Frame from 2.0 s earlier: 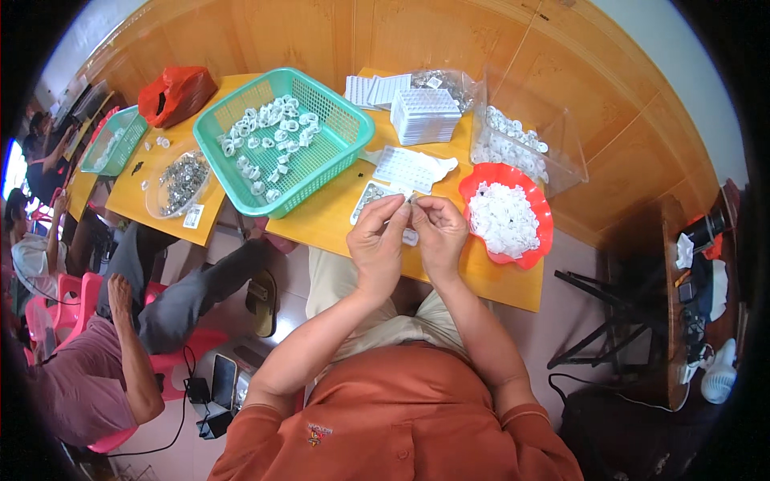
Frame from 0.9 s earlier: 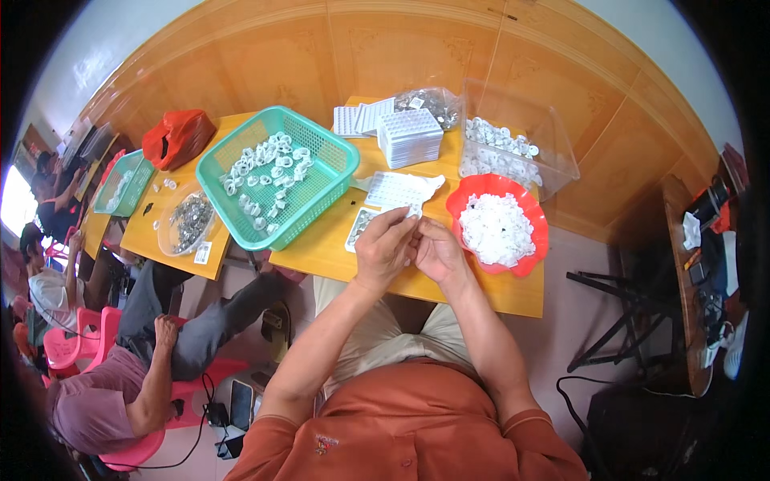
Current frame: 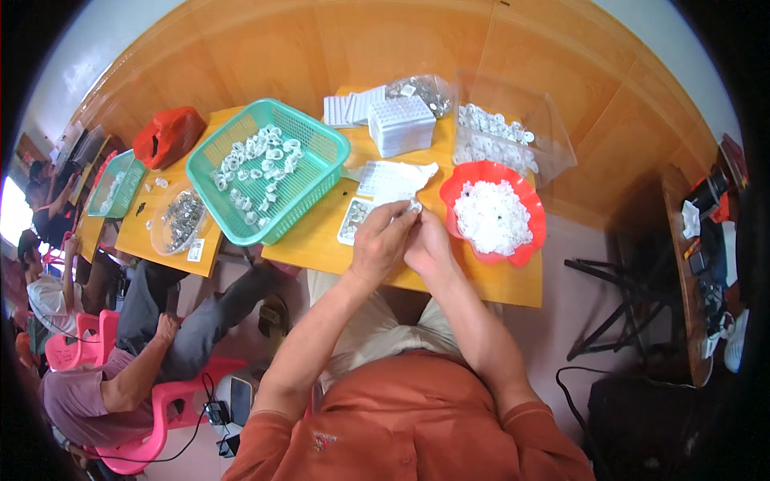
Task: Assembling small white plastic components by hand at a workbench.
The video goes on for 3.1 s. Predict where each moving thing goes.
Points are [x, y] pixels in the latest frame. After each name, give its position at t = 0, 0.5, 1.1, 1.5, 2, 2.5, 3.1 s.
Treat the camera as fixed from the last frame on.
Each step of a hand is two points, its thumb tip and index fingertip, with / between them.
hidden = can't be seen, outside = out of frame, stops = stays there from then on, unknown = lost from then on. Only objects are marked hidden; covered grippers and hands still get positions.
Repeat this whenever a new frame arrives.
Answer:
round white plastic housing: [415, 206] [350, 177] [344, 217] [392, 248] [443, 273] [448, 267] hidden
left hand: [409, 224]/[415, 210] [352, 191]/[345, 184] [343, 229]/[338, 222] [384, 258]/[385, 249] [435, 281]/[443, 275] [442, 274]/[451, 269] [429, 276]/[426, 268]
right hand: [415, 199]/[400, 196] [430, 193]/[422, 191] [446, 237]/[443, 235] [556, 245]/[553, 240] [583, 297]/[581, 297] [537, 337]/[536, 338] [536, 288]/[541, 285]

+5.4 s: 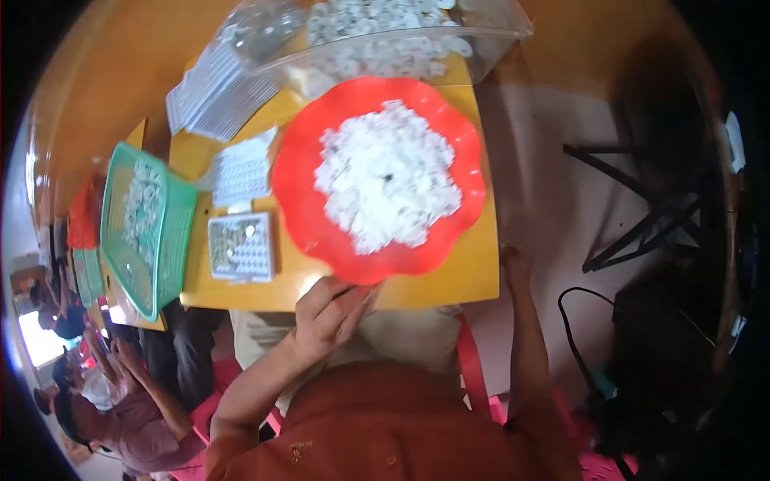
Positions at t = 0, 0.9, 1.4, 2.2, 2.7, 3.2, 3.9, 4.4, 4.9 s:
small silver button battery: hidden [365, 330] [340, 343] hidden hidden hidden hidden hidden hidden
left hand: [362, 291]/[365, 287] [334, 334]/[334, 317] [330, 344]/[332, 326] [335, 334]/[334, 317] unknown
right hand: [503, 247]/[503, 243] [367, 340]/[362, 325] [347, 343]/[345, 338] [347, 338]/[346, 333] [346, 334]/[344, 333] [348, 332]/[340, 331] [352, 317]/[350, 312] [352, 321]/[349, 313] [354, 326]/[349, 315]

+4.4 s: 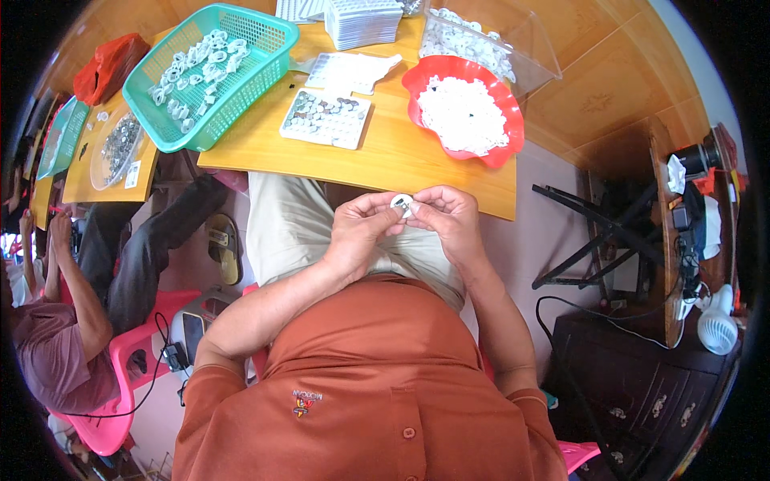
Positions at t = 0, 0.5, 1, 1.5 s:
round white plastic housing: [402, 206] [403, 210] [399, 212] [379, 189]
left hand: [398, 210]/[401, 198] [401, 210]/[401, 201] [396, 210]/[397, 201] [378, 191]/[378, 178]
right hand: [417, 205]/[414, 199] [415, 211]/[412, 202] [411, 214]/[408, 206] [392, 165]/[389, 159]

